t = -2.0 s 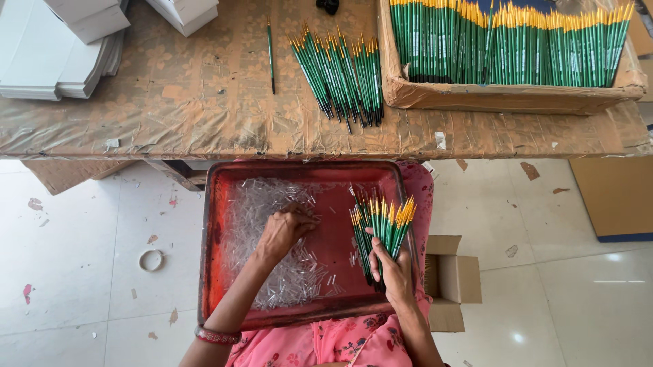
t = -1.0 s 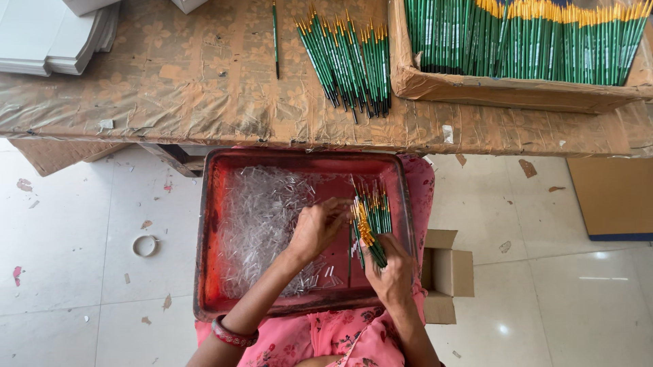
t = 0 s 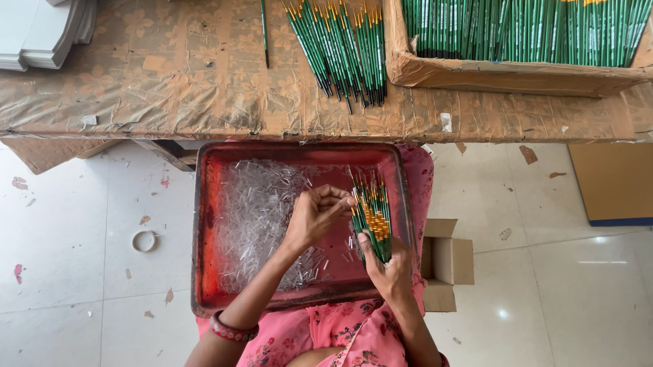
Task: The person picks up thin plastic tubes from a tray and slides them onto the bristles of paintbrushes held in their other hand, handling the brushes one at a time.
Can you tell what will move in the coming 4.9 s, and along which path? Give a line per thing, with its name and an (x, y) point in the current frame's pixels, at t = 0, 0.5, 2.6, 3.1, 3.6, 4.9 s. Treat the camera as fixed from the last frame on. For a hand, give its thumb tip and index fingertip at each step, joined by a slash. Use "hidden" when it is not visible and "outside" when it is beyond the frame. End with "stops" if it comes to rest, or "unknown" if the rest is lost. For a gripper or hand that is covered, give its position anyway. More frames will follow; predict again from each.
bunch of green paintbrushes: (377, 234) (396, 228) hidden hidden hidden (394, 237)
left hand: (348, 201)/(349, 198) (345, 203)/(352, 199) (370, 288)/(369, 283) (310, 194)/(305, 189) (314, 196)/(314, 199) (333, 207)/(344, 194)

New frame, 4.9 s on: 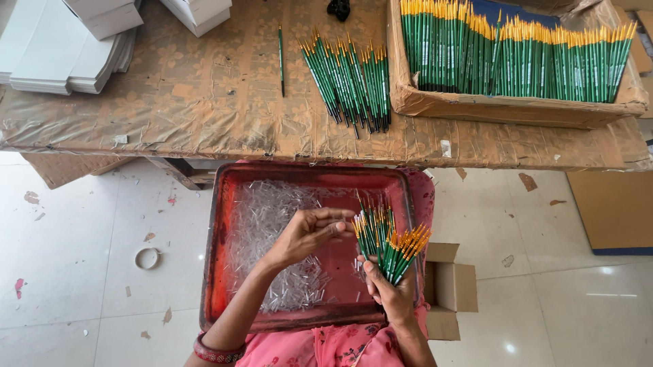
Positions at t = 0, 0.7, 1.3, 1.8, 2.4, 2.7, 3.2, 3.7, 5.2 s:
bunch of green paintbrushes: (397, 258) (399, 259) (400, 269) (373, 264) (398, 260) (394, 259) (392, 248) (397, 264) (353, 249)
single green paintbrush: hidden hidden (363, 248) (342, 265) (342, 265) (342, 265) (342, 265) (342, 265) hidden
left hand: (340, 227)/(350, 216) (340, 221)/(345, 212) (342, 214)/(354, 212) (343, 226)/(346, 214) (347, 223)/(359, 219) (354, 234)/(358, 232) (345, 235)/(342, 227) (345, 223)/(354, 222) (317, 229)/(320, 227)
right hand: (371, 264)/(367, 258) (372, 261)/(365, 256) (369, 270)/(368, 264) (365, 260)/(370, 254) (368, 267)/(366, 264) (366, 264)/(363, 261) (373, 255)/(366, 246) (367, 271)/(367, 264) (342, 258)/(336, 265)

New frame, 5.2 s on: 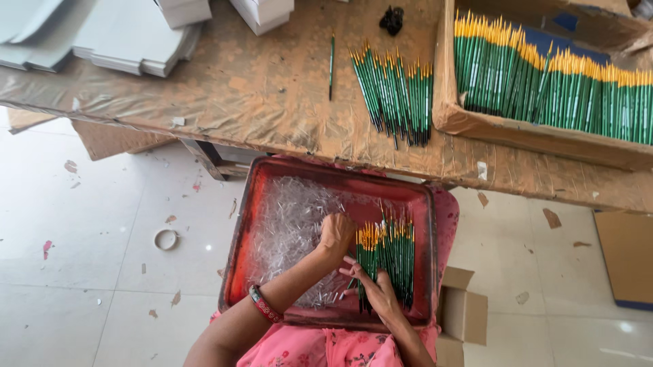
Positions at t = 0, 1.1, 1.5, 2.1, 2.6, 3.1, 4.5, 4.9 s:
bunch of green paintbrushes: (371, 257) (410, 264) (413, 280) (401, 268) (415, 275) (417, 278) (418, 282) (391, 271)
left hand: (337, 233)/(340, 232) (359, 240)/(362, 236) (366, 223)/(378, 221) (364, 238)/(366, 225) (369, 226)/(380, 225) (373, 227)/(386, 226) (372, 225)/(384, 224) (370, 235)/(370, 229)
right hand: (360, 263)/(352, 270) (396, 269)/(385, 264) (382, 281)/(386, 281) (389, 270)/(392, 262) (388, 277)/(383, 275) (387, 280)/(386, 278) (386, 284)/(387, 283) (382, 273)/(384, 266)

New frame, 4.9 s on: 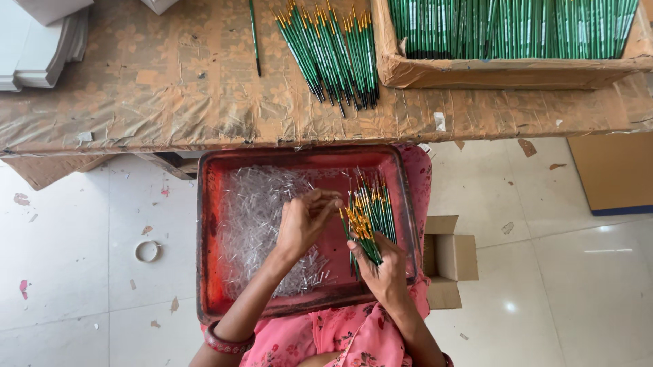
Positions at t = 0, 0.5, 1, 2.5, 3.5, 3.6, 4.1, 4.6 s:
bunch of green paintbrushes: (365, 236) (385, 241) (383, 242) (370, 232) (368, 215) (376, 209) (378, 230) (374, 222)
left hand: (337, 205)/(336, 198) (336, 207)/(345, 204) (345, 211)/(348, 210) (344, 202)/(341, 198) (325, 254)/(323, 263) (333, 251)/(326, 253) (321, 199)/(363, 196) (338, 231)/(345, 226)
right hand: (355, 242)/(357, 233) (362, 247)/(359, 246) (360, 247)/(358, 245) (363, 237)/(361, 236) (357, 226)/(357, 226) (363, 219)/(366, 227) (350, 229)/(348, 232) (358, 217)/(350, 228)

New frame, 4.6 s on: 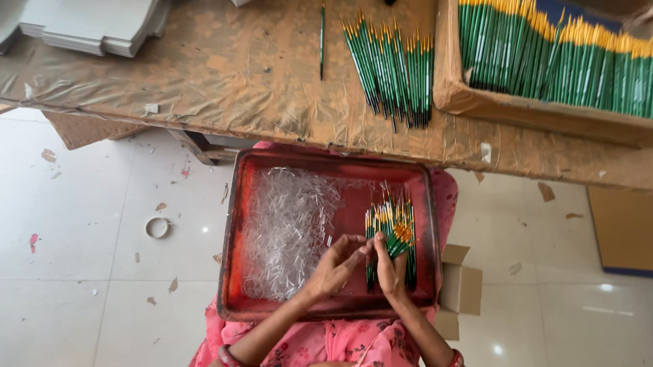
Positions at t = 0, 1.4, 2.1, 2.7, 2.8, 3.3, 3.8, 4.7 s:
bunch of green paintbrushes: (396, 243) (386, 245) (386, 245) (391, 237) (393, 237) (405, 253) (408, 258) (407, 258)
left hand: (360, 246)/(366, 241) (320, 219)/(322, 214) (311, 220)/(313, 219) (312, 230)/(315, 229) (314, 232)/(317, 231) (368, 215)/(376, 209) stops
right hand: (380, 235)/(370, 244) (371, 238)/(365, 247) (372, 237)/(366, 251) (381, 237)/(374, 240) (386, 237)/(377, 236) (381, 256)/(377, 255) (381, 261)/(385, 260) (384, 263)/(385, 256)

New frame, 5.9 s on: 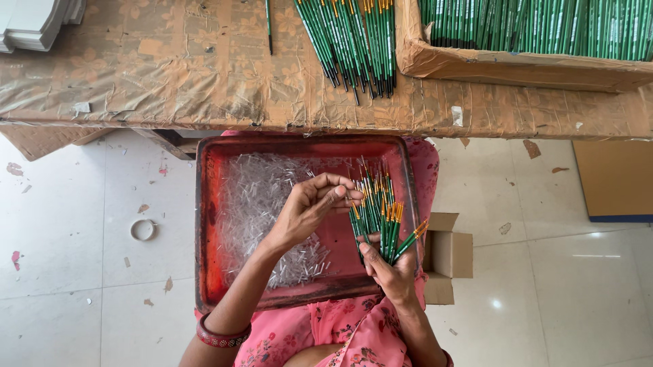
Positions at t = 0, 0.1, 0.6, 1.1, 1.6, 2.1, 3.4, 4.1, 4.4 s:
bunch of green paintbrushes: (392, 236) (392, 237) (368, 219) (382, 234) (375, 228) (381, 220) (417, 224) (404, 221) (399, 219)
red plastic tray: (305, 222) (305, 222) (305, 222) (305, 222) (305, 222) (305, 222) (285, 239) (237, 229) (228, 238)
left hand: (338, 188)/(351, 183) (338, 187)/(350, 183) (336, 198)/(333, 188) (334, 186)/(344, 183) (342, 194)/(339, 197) (310, 189)/(303, 171) (228, 221)/(216, 202) (215, 215)/(166, 192) (216, 215)/(158, 200)
right hand: (365, 245)/(363, 240) (365, 245)/(363, 240) (361, 230)/(361, 225) (362, 242)/(358, 238) (358, 238)/(354, 234) (369, 220)/(365, 225) (400, 230)/(408, 237) (388, 225)/(394, 234) (385, 224)/(392, 235)

